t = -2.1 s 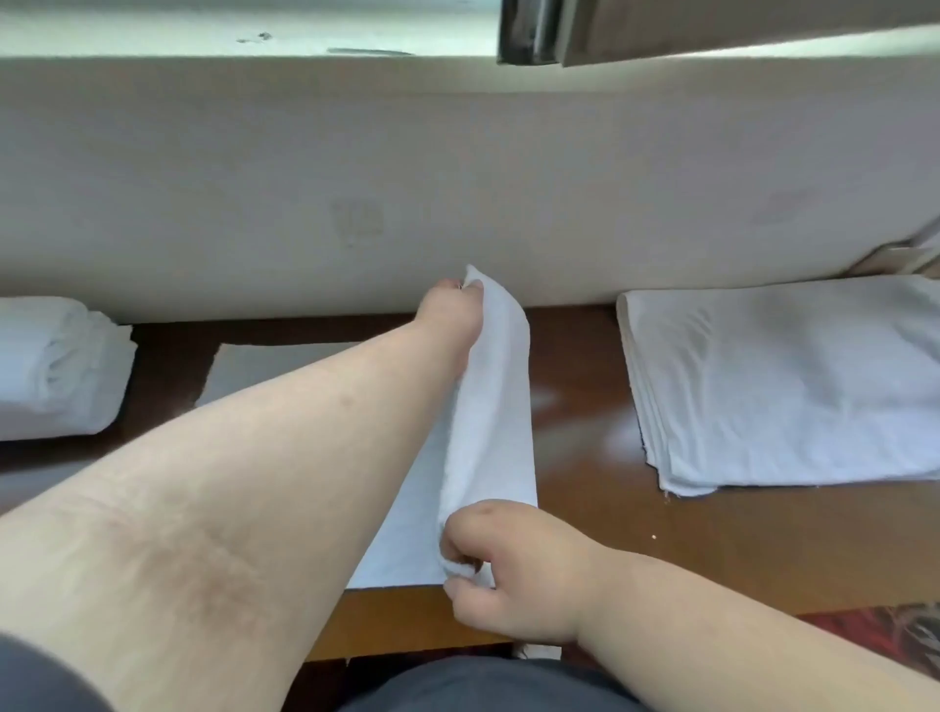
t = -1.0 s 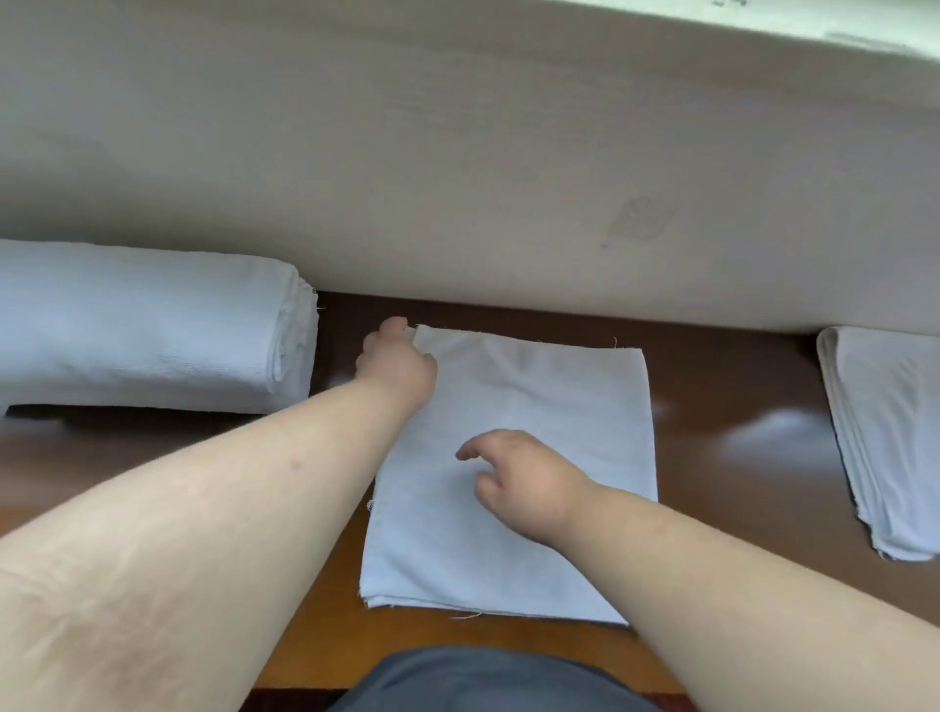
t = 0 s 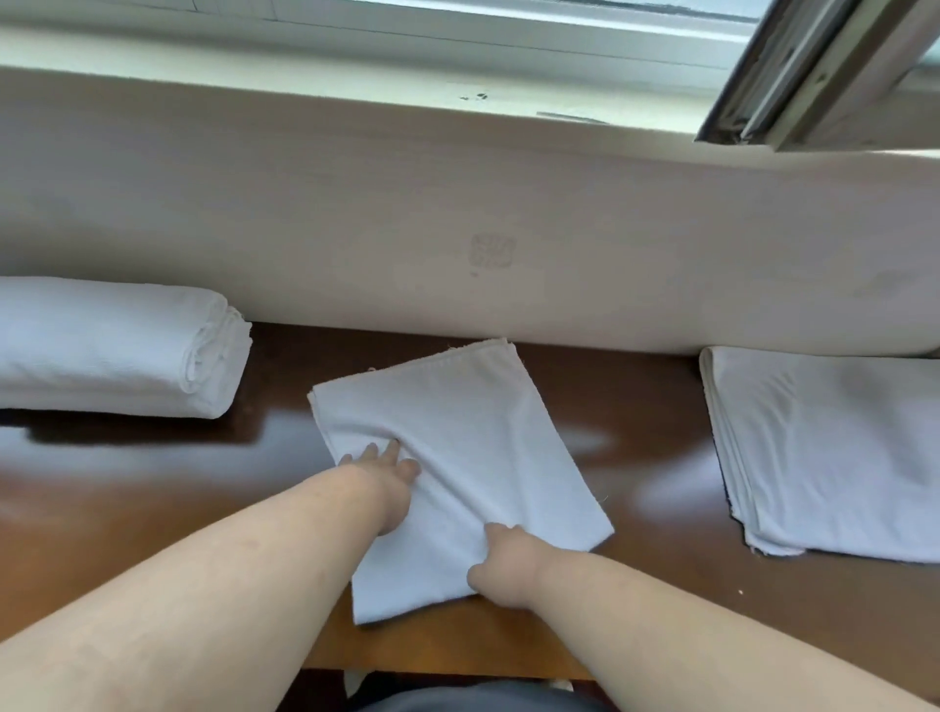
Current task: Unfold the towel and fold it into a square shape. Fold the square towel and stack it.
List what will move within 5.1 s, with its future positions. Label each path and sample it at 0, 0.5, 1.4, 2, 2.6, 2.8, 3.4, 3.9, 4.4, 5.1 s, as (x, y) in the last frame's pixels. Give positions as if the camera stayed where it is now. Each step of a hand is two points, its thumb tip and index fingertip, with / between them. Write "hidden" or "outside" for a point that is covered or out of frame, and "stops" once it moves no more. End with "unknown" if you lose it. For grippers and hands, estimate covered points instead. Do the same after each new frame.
white towel: (458, 473) (444, 460) (441, 469) (444, 478) (452, 460) (447, 461) (451, 462) (441, 469) (393, 400) (2, 246)
left hand: (377, 486)/(413, 458) (413, 566)/(420, 526) (308, 566)/(311, 567) (309, 431)/(326, 436) (343, 442)/(328, 413) (332, 492)/(302, 491) (327, 482)/(315, 484) (344, 447)/(334, 469) (252, 386)/(268, 381) outside
right hand: (481, 568)/(490, 548) (540, 566)/(524, 514) (567, 578)/(564, 569) (582, 445)/(563, 444) (558, 437)/(563, 414) (531, 494)/(539, 470) (556, 500)/(560, 505) (536, 481)/(537, 493) (511, 399)/(487, 374) (198, 277)/(175, 201)

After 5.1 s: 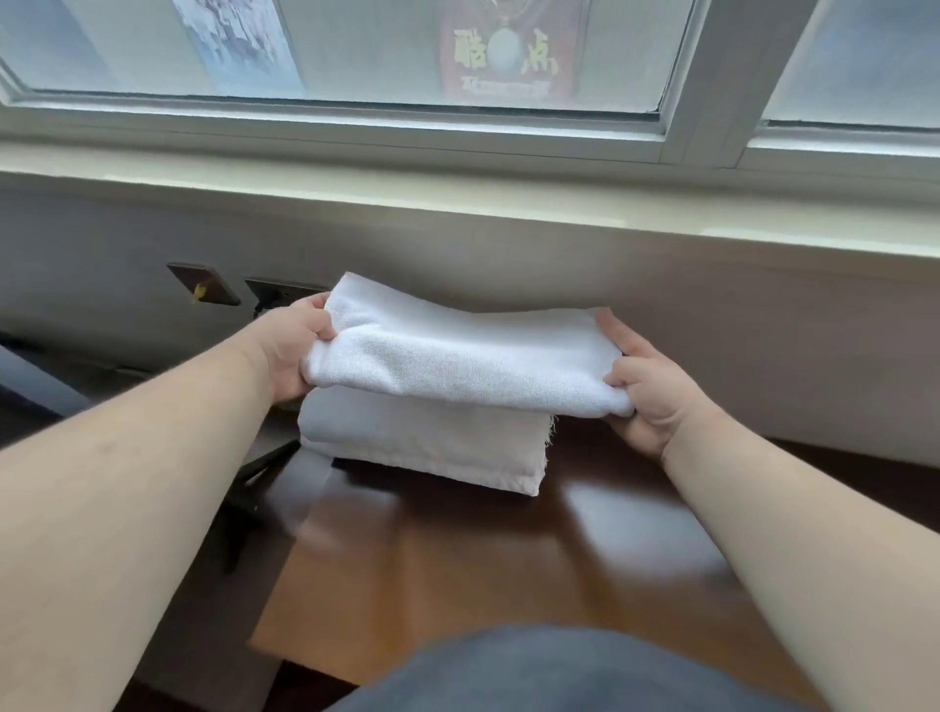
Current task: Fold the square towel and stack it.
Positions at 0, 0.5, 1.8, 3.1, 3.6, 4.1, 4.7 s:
white towel: (470, 357) (432, 400) (540, 447) stops
left hand: (325, 349)/(354, 306) (323, 369)/(331, 351) outside unknown
right hand: (608, 389)/(591, 318) (535, 433)/(540, 391) outside unknown

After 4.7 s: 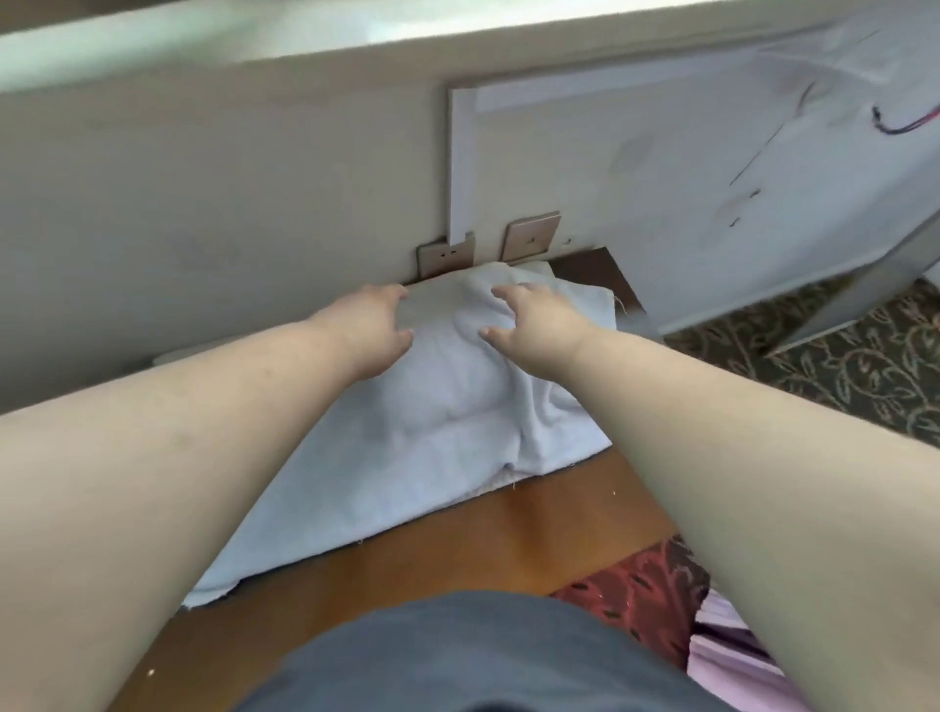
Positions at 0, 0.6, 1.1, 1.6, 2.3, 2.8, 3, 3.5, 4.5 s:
white towel: (411, 426) (454, 405) (447, 391) (405, 396) outside hidden hidden outside outside
left hand: (410, 327)/(400, 287) (430, 296)/(427, 278) (429, 295)/(419, 287) (319, 324)/(304, 345) outside unknown
right hand: (481, 323)/(497, 284) (471, 276)/(477, 271) (465, 290)/(471, 282) (449, 281)/(451, 280) outside unknown

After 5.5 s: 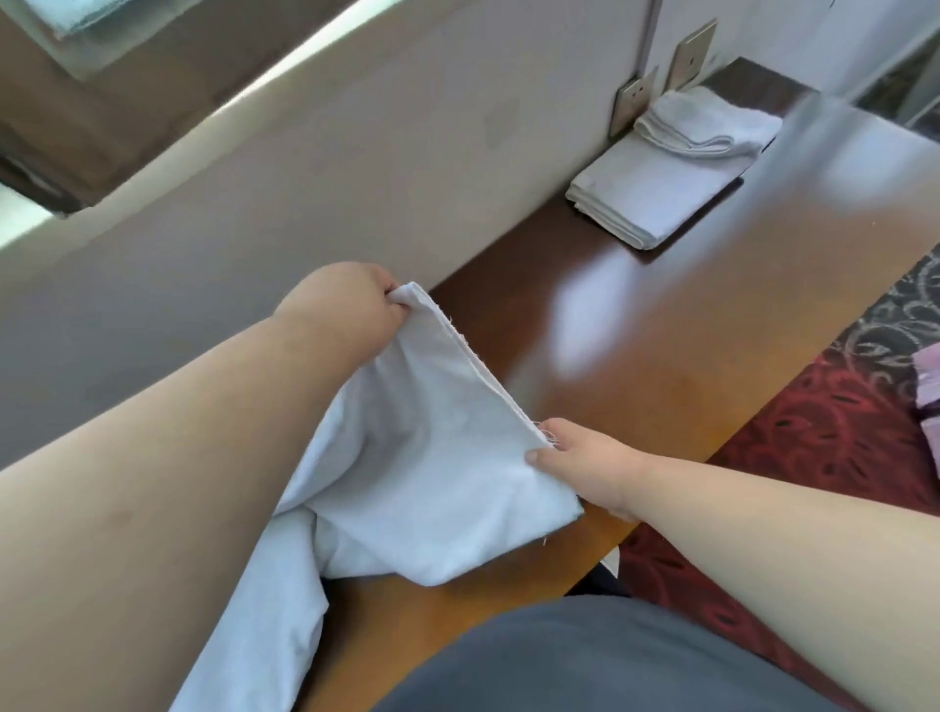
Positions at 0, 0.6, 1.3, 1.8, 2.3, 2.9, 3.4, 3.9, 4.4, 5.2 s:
white towel: (374, 492) (479, 450) (363, 496) (303, 623) (300, 591) (319, 601) (311, 602) (294, 527) (294, 527) (348, 522)
left hand: (397, 295)/(389, 313) (483, 321)/(470, 282) (276, 662)/(243, 620) outside outside outside outside outside/(220, 686) (247, 677)/(239, 608) (361, 626)/(370, 601)
right hand: (528, 453)/(526, 444) (627, 376)/(621, 364) (345, 531)/(318, 491) (117, 611)/(110, 579) (97, 573)/(93, 584) (116, 565)/(131, 538) (116, 553)/(145, 536) (152, 601)/(137, 564) (420, 515)/(424, 456) (588, 407)/(604, 388)

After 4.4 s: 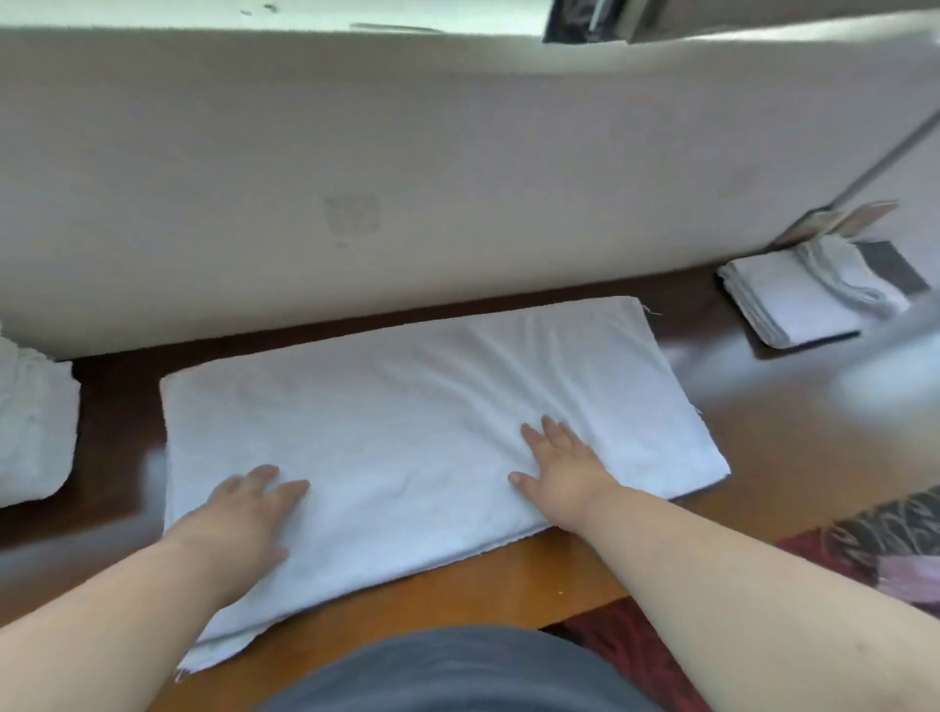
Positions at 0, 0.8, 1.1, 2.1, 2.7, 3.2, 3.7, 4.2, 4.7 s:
white towel: (426, 440) (474, 436) (486, 439) (458, 457) (429, 469) (433, 461) (400, 469) (426, 454) (426, 456)
left hand: (296, 536)/(308, 469) (426, 540)/(437, 522) (401, 553)/(415, 546) (227, 594)/(175, 595) (177, 581)/(196, 586) (194, 570)/(176, 578) (162, 546)/(163, 545) (185, 501)/(175, 521) (200, 469)/(200, 465)
right hand: (512, 467)/(527, 419) (689, 448)/(700, 441) (693, 444)/(702, 439) (389, 580)/(378, 545) (241, 582)/(234, 576) (234, 582)/(235, 594) (229, 603)/(221, 621) (223, 623)/(222, 616) (247, 688)/(213, 639)

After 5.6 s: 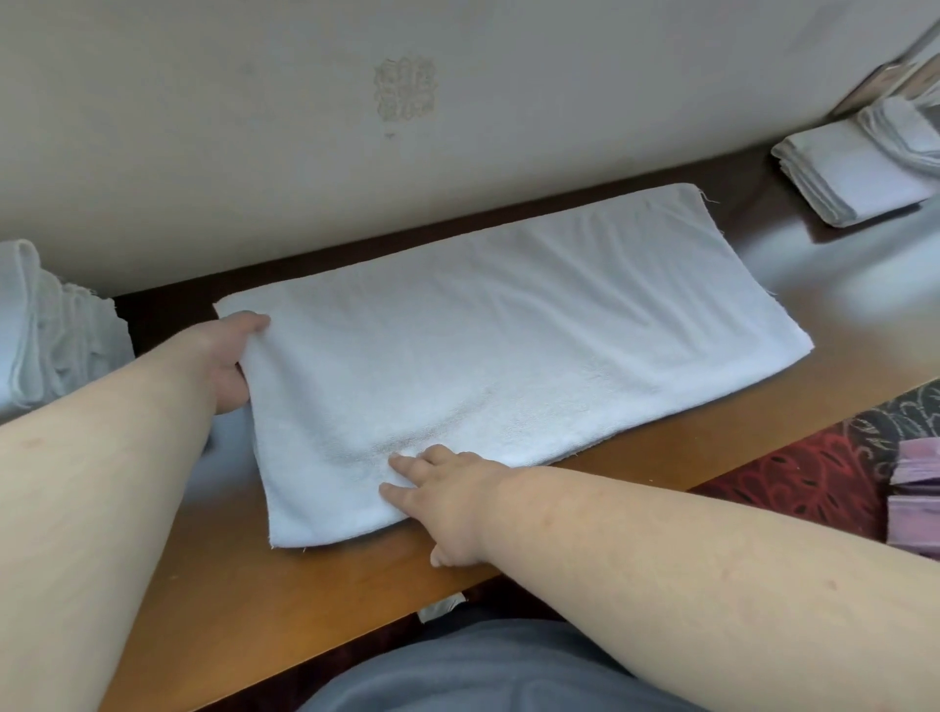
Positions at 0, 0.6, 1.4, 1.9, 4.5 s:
white towel: (507, 352) (512, 340) (512, 340) (512, 340) (684, 310)
left hand: (273, 322)/(283, 331) (289, 355)/(223, 293) (434, 423)/(472, 348) (555, 401)/(578, 340) unknown
right hand: (432, 548)/(378, 477) (431, 550)/(383, 484) (554, 375)/(538, 339) (637, 292)/(630, 249) (783, 349)/(751, 342)

